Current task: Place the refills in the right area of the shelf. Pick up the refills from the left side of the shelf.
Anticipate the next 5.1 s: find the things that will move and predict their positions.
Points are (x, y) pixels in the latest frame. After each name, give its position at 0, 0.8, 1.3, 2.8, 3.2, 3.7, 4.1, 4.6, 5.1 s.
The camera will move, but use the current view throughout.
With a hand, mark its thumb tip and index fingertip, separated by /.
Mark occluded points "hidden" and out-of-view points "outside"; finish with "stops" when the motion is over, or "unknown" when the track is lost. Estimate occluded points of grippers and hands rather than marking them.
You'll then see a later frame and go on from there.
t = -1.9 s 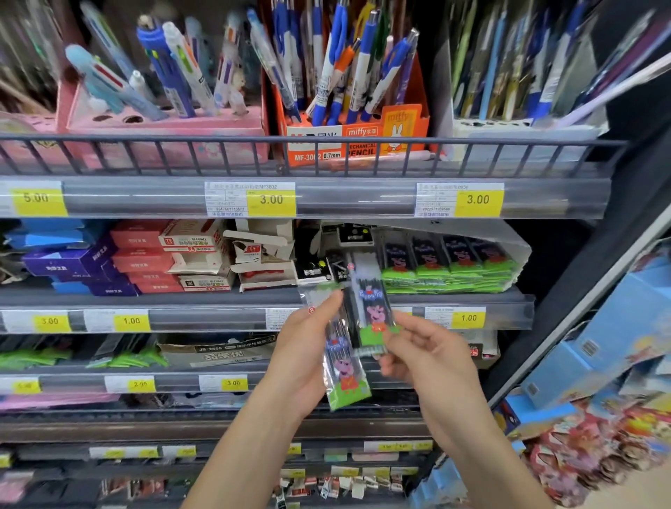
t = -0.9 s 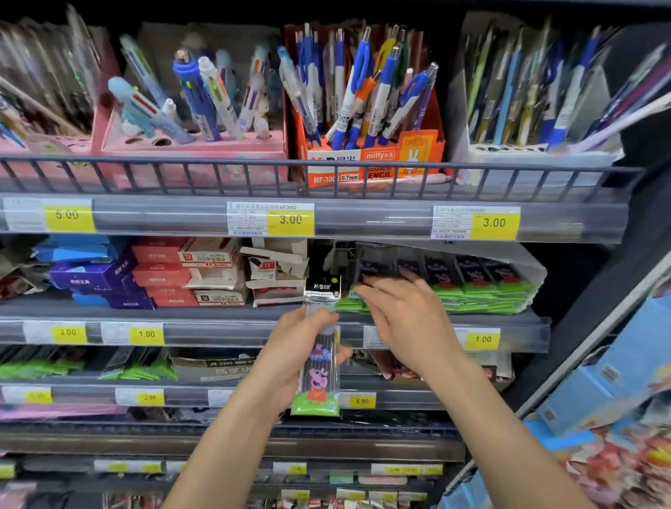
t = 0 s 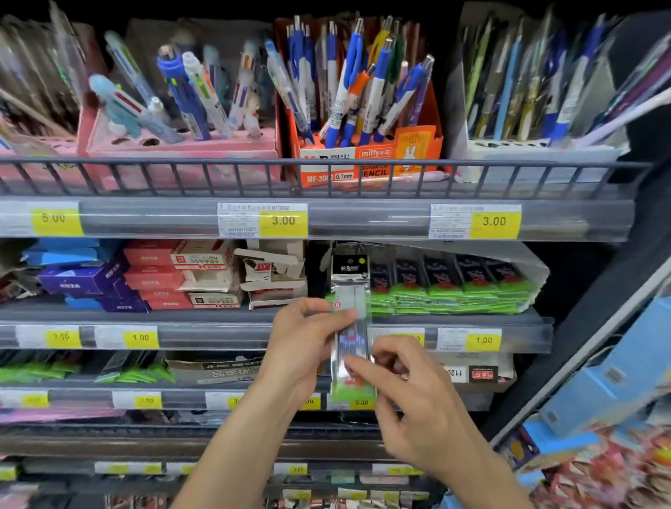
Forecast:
Peppa Pig refill pack: (351, 323) (344, 277) (344, 280) hidden hidden hidden hidden hidden hidden
left hand: (355, 314)/(334, 308) (345, 306)/(347, 292) (305, 335)/(308, 325) (6, 402)/(16, 362) outside outside outside outside outside
right hand: (381, 383)/(351, 348) (378, 302)/(382, 287) (392, 309)/(384, 296) (38, 375)/(48, 366) outside outside/(26, 364) (14, 382)/(39, 356) (9, 361)/(20, 359) outside

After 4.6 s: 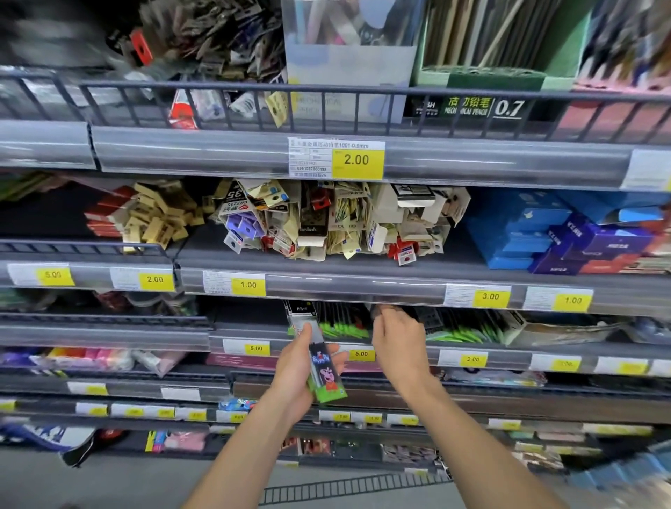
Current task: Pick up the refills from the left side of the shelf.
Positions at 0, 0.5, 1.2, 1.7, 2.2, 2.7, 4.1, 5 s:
bunch of green-edged refill packs: (317, 353) (320, 350) (299, 362) (291, 360) (306, 350) (273, 365) (322, 360) outside
left hand: (311, 326)/(324, 333) (297, 305)/(329, 320) (316, 348)/(317, 350) (306, 342)/(308, 346) (320, 330)/(331, 341) (287, 353)/(292, 357) (340, 347)/(346, 352) outside
right hand: (381, 317)/(377, 316) (337, 400)/(331, 350) (341, 331)/(355, 305) (372, 324)/(367, 328) (320, 381)/(317, 365) (326, 341)/(333, 309) (334, 390)/(331, 386) outside

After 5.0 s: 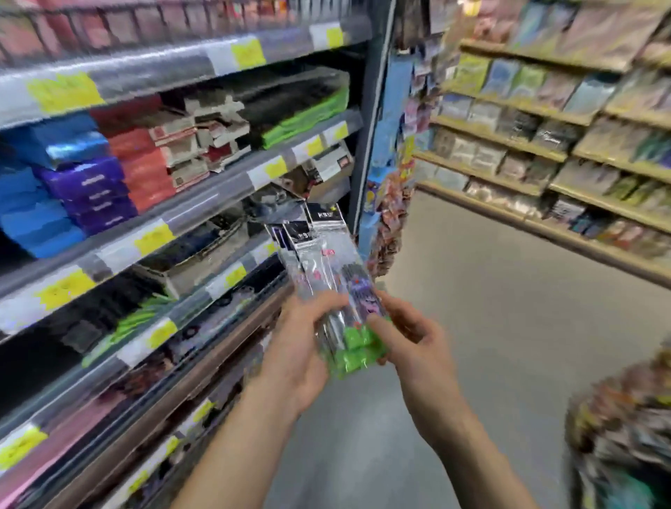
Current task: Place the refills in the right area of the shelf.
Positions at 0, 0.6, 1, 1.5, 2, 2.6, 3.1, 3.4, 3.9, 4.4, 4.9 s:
bunch of green-edged refill packs: (330, 294) (392, 188) (367, 143) (348, 123) (347, 123) (343, 107) (336, 115) (331, 118) (337, 114) (334, 124) (320, 124)
Peppa Pig refill pack: (349, 275) (407, 174) (377, 130) (346, 100) (335, 88) stops
Peppa Pig refill pack: hidden hidden hidden (342, 132) (340, 132) (336, 111) (336, 110) (334, 109) (326, 95) (323, 93) (321, 92)
Peppa Pig refill pack: hidden hidden hidden hidden hidden hidden hidden (325, 125) (331, 122) (329, 129) (324, 111)
left hand: (356, 304)/(366, 290) (417, 195)/(410, 182) (394, 139)/(368, 144) (361, 105)/(345, 119) (354, 108)/(348, 120) (347, 105)/(342, 105) (344, 102)/(326, 109) (337, 106)/(336, 107) (342, 102)/(339, 101) (333, 114)/(337, 113) (332, 113)/(322, 117)
right hand: (366, 319)/(365, 296) (431, 199)/(427, 206) (398, 140)/(394, 159) (366, 104)/(364, 110) (350, 87)/(350, 92) (363, 100)/(352, 100) (364, 113)/(367, 119) (359, 106)/(355, 116) (337, 95)/(333, 107) (330, 96)/(334, 104) (352, 115)/(352, 122)

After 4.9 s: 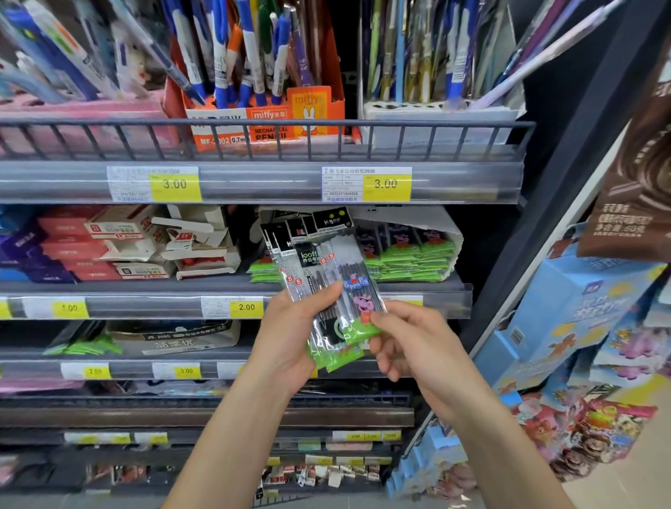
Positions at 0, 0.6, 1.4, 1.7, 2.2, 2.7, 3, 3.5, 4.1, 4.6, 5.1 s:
bunch of green-edged refill packs: (313, 294) (301, 304) (305, 298) (286, 293) (268, 308) (260, 285) (261, 301) (265, 294) (270, 296) (271, 289) (294, 254)
Peppa Pig refill pack: (349, 276) (358, 260) (366, 241) stops
black iooffice refill pack: (319, 285) (306, 300) (308, 295) (312, 284) (301, 296) (275, 271) (296, 253) (313, 245) (326, 242) (315, 236) (315, 236)
left hand: (342, 288)/(343, 282) (317, 285)/(322, 283) (303, 289)/(332, 284) (303, 280)/(321, 278) (285, 288)/(304, 289) (280, 276)/(289, 273) (266, 292)/(281, 287) (272, 282)/(286, 279) (278, 284)/(293, 280) (268, 277)/(301, 283) (280, 264)/(287, 294)
right hand: (368, 313)/(357, 322) (369, 280)/(366, 288) (372, 270)/(366, 272) (328, 312)/(325, 294) (331, 329)/(324, 300) (295, 318)/(294, 333) (317, 286)/(321, 293) (325, 265)/(330, 269) (330, 253)/(331, 260) (292, 281)/(294, 306) (290, 273)/(288, 279)

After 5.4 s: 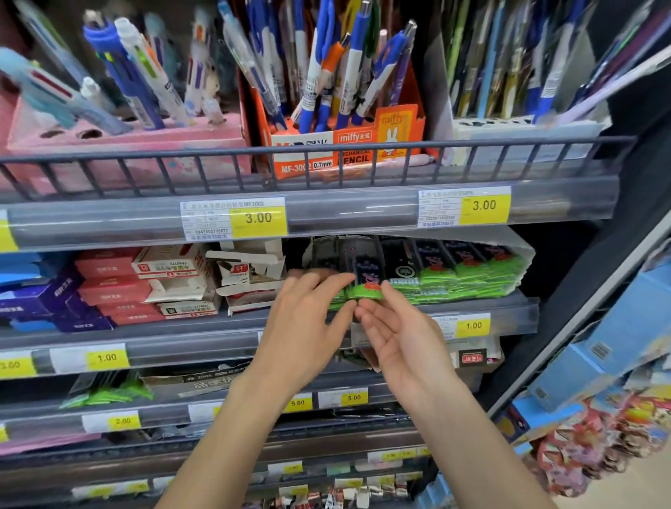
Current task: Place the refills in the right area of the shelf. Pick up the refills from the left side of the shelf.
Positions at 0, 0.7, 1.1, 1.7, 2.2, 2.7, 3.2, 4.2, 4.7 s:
left hand: (351, 303)/(351, 273) (366, 288)/(353, 268) (359, 297)/(353, 267) (300, 342)/(301, 321) (54, 456)/(58, 438) outside outside outside outside
right hand: (379, 283)/(366, 289) (420, 276)/(408, 292) (406, 285)/(404, 267) (387, 312)/(382, 299) (90, 442)/(93, 420) (51, 416)/(64, 390) (20, 431)/(40, 405) outside/(1, 433) outside

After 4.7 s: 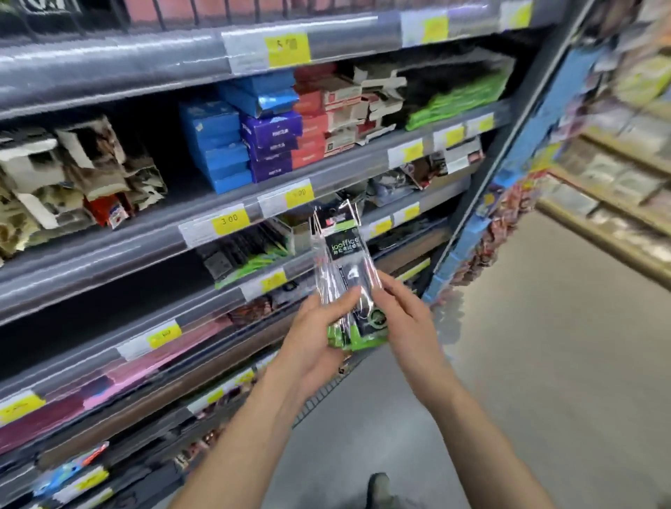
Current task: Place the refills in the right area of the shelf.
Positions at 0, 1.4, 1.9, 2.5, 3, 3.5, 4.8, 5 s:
bunch of green-edged refill packs: (344, 281) (456, 151) (433, 155) (440, 154) (451, 134) (446, 126) (432, 148) (435, 151)
black iooffice refill pack: (353, 275) (518, 120) (462, 81) (450, 79) (450, 79) (450, 79) hidden hidden
Peppa Pig refill pack: hidden hidden (446, 149) (456, 145) (472, 121) (470, 113) (442, 85) (440, 83)
left hand: (362, 294)/(368, 281) (511, 138)/(459, 147) (452, 130)/(440, 147) (445, 135)/(459, 133) (467, 123)/(455, 127) (462, 122)/(452, 126) (456, 134)/(446, 135) (455, 133)/(448, 140)
right hand: (369, 285)/(360, 266) (515, 147)/(520, 158) (452, 105)/(461, 114) (441, 106)/(439, 109) (490, 119)/(483, 116) (492, 117)/(486, 111) (435, 93)/(428, 87) (429, 94)/(421, 95)

